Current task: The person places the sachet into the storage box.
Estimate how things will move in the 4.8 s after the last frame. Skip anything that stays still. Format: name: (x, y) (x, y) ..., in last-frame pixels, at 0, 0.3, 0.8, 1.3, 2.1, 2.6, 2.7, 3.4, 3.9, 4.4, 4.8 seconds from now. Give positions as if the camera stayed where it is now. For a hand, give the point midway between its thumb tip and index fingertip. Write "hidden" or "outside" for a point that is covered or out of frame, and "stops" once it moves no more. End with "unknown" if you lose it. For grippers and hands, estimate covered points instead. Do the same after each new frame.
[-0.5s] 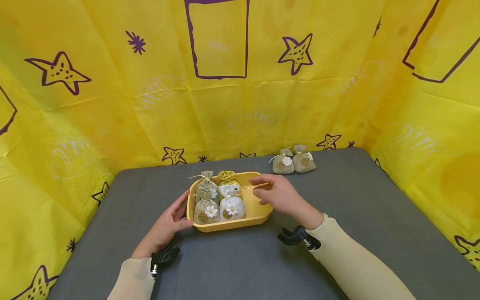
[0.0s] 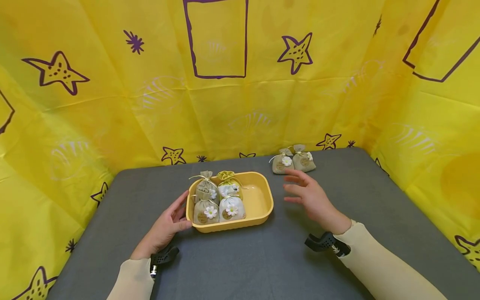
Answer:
burlap sachet with white flower: (303, 161) (303, 161) (303, 161) (303, 161) (302, 161) (303, 163) (304, 165) (308, 166) (300, 165) (281, 166) (264, 172)
right hand: (283, 178) (303, 183) (326, 169) (321, 163) (305, 156) (304, 165) (305, 166) (307, 163) (300, 162) (280, 166) (263, 171)

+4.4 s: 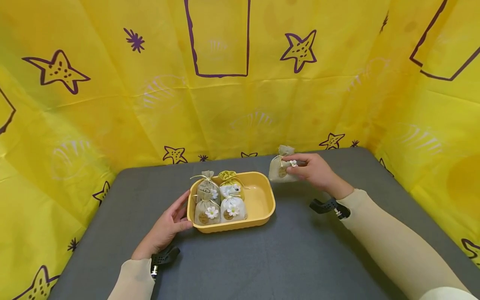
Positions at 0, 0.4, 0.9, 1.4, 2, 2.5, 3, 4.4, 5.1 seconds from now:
burlap sachet with white flower: (283, 167) (266, 173) (255, 178) (253, 178) (252, 188) stops
right hand: (282, 166) (264, 171) (253, 177) (250, 177) (249, 181) (266, 175) (294, 172) (285, 164) (283, 168)

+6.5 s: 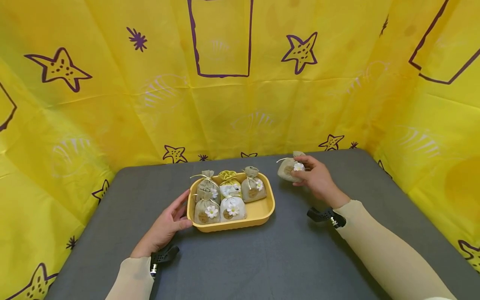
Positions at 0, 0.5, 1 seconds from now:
burlap sachet with white flower: (290, 168) (269, 180) (255, 200)
right hand: (290, 166) (269, 180) (253, 201)

